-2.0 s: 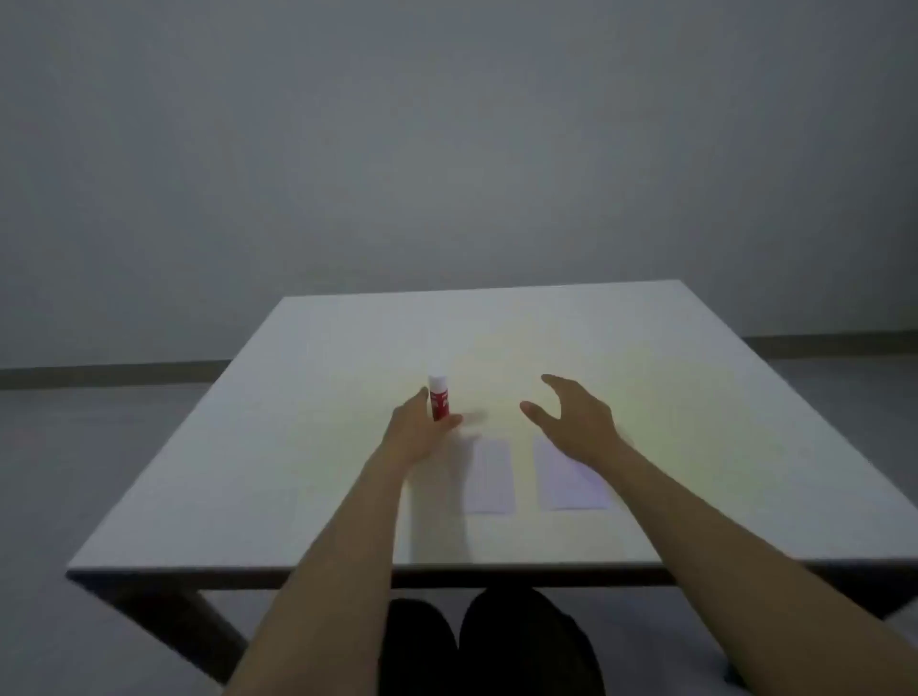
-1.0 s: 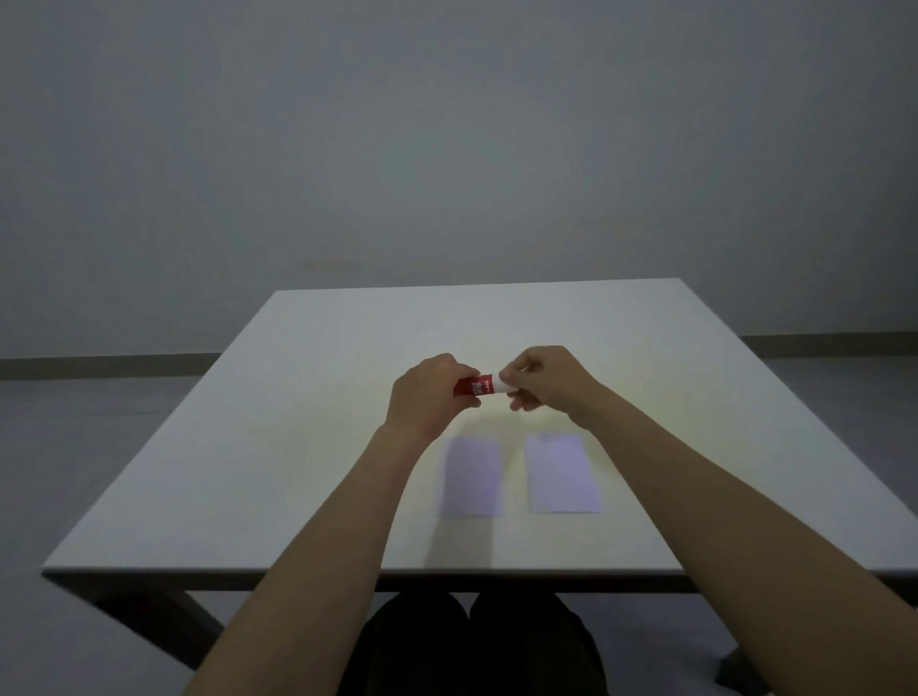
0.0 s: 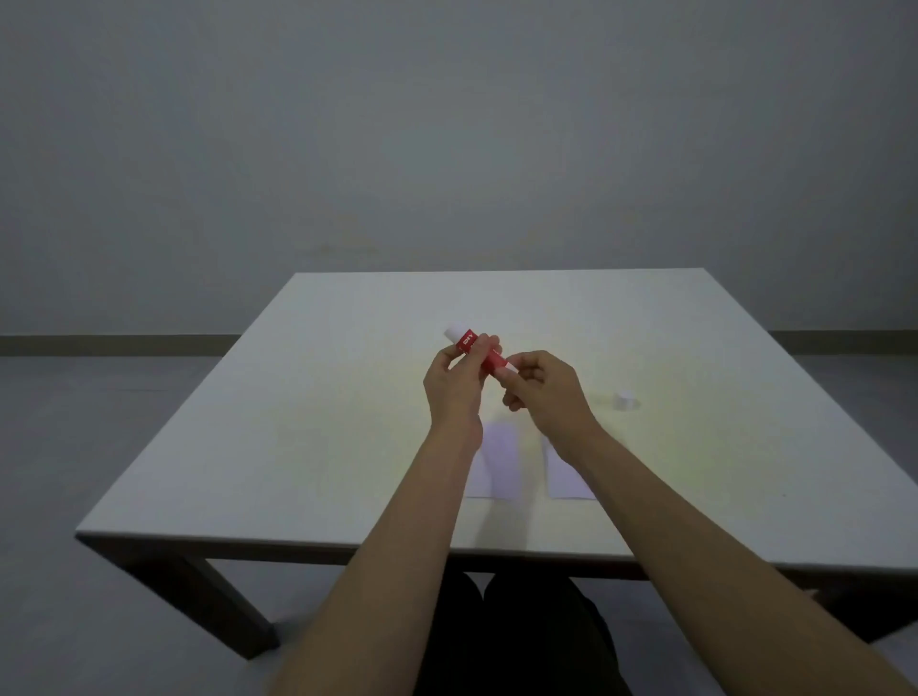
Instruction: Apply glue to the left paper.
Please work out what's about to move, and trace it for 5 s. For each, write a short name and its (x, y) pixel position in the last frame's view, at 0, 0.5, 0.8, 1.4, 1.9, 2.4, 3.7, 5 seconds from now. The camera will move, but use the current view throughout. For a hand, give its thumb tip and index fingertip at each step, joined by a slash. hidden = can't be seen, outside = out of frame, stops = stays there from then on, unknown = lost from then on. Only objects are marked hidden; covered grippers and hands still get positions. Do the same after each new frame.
red glue stick: (482, 352) (491, 353) (507, 362) (513, 370) (518, 401) (485, 446) (528, 418) (510, 416)
left hand: (490, 339)/(482, 342) (499, 340)/(488, 344) (511, 347)/(497, 349) (520, 358)/(512, 358) (463, 469)/(459, 416) (475, 483)/(471, 416) stops
right hand: (497, 368)/(502, 373) (519, 353)/(509, 374) (524, 384)/(534, 401) (533, 389)/(536, 409) (528, 399)/(520, 407) (483, 453)/(474, 441) (516, 420)/(515, 421) (496, 421)/(497, 424)

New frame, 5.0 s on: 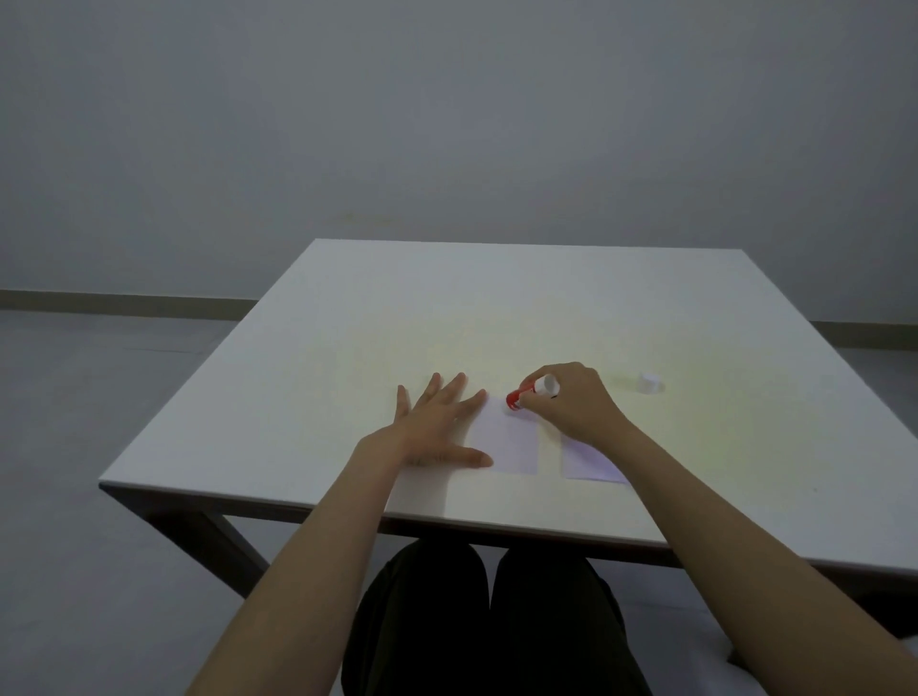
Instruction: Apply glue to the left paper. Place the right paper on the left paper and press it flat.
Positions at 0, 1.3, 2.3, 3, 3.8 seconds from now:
red glue stick: (529, 393) (445, 323) (447, 344) stops
pale purple paper: (505, 436) (505, 436) (507, 411) (545, 363) (600, 425)
left hand: (491, 461)/(482, 387) (444, 310)/(455, 342) (444, 349)/(450, 353) (505, 384)/(514, 390) (563, 429)/(566, 433)
right hand: (515, 397)/(515, 400) (526, 423)/(520, 418) (466, 450)/(481, 443) (589, 373)/(583, 373) (628, 434)/(635, 451)

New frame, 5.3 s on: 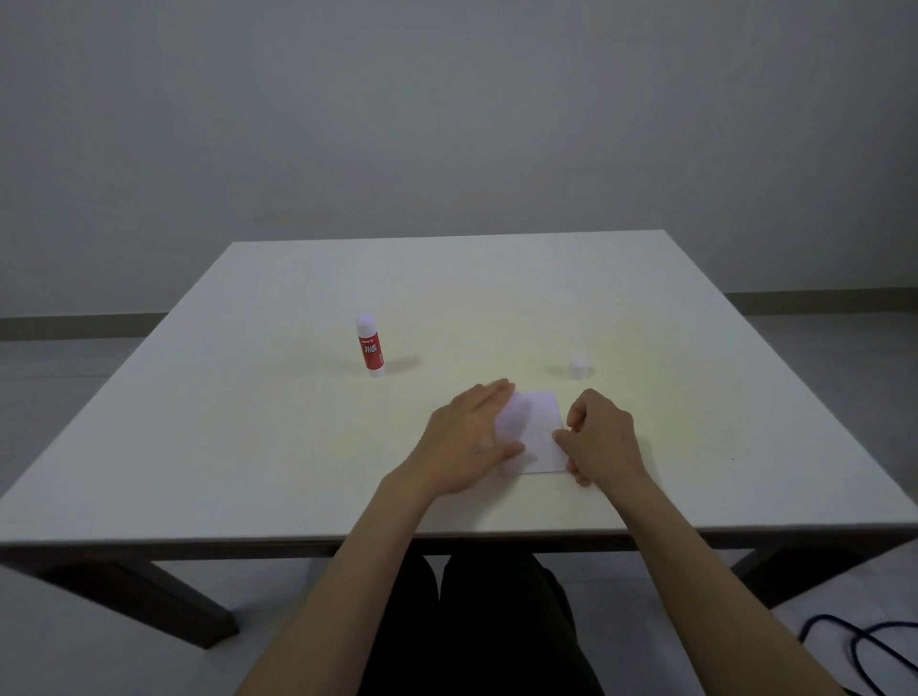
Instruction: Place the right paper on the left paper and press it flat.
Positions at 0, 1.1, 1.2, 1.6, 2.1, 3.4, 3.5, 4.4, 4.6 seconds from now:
pale purple paper: (531, 431) (456, 433) (458, 442) stops
left hand: (520, 440)/(507, 381) (451, 456)/(449, 398) (452, 458)/(446, 396) (455, 458)/(448, 396) (458, 461)/(447, 395) (459, 472)/(443, 395) (459, 471)/(443, 396) (428, 420)/(408, 369) (373, 360)/(329, 333)
right hand: (570, 433)/(577, 426) (466, 458)/(468, 405) (480, 428)/(486, 381) (474, 441)/(477, 388) (453, 472)/(443, 415) (464, 491)/(450, 424) (479, 451)/(474, 395) (480, 439)/(478, 383) (488, 425)/(488, 375)

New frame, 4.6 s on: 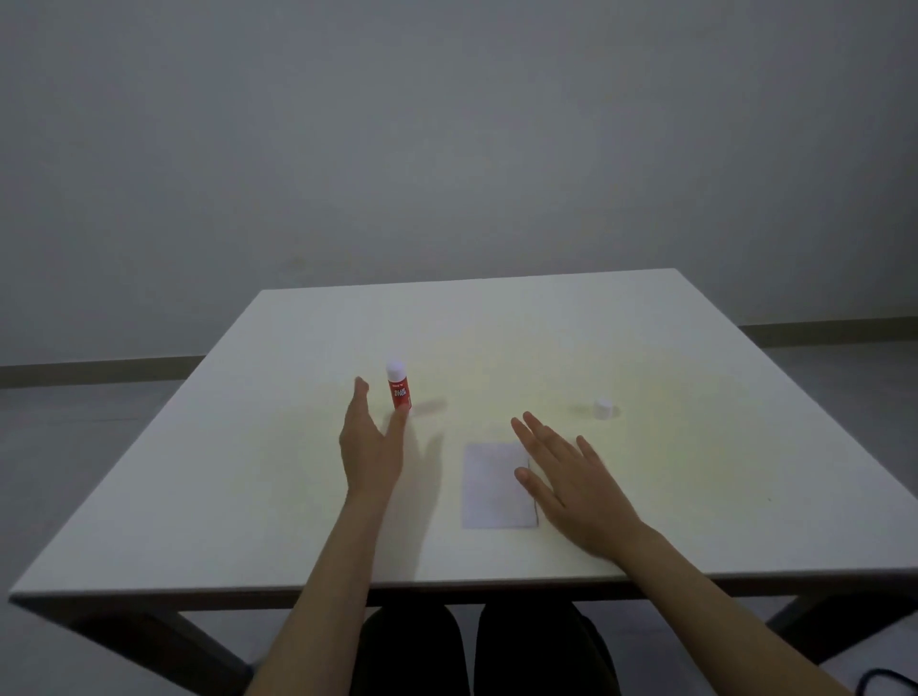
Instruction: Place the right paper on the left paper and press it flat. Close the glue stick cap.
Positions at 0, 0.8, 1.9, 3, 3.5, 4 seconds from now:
red glue stick: (399, 389) (476, 392) (480, 393) (439, 421) (452, 428) (451, 435)
white glue stick cap: (604, 408) (604, 408) (604, 408) hidden (486, 400) (472, 420)
left hand: (403, 404)/(360, 378) (486, 382)/(496, 371) (490, 390)/(494, 377) (458, 418)/(450, 394) (470, 427)/(463, 391) (474, 434)/(463, 410)
right hand: (519, 467)/(516, 417) (490, 414)/(473, 391) (507, 390)/(464, 448) (598, 415)/(589, 386) (488, 406)/(476, 381) (470, 401)/(469, 389)

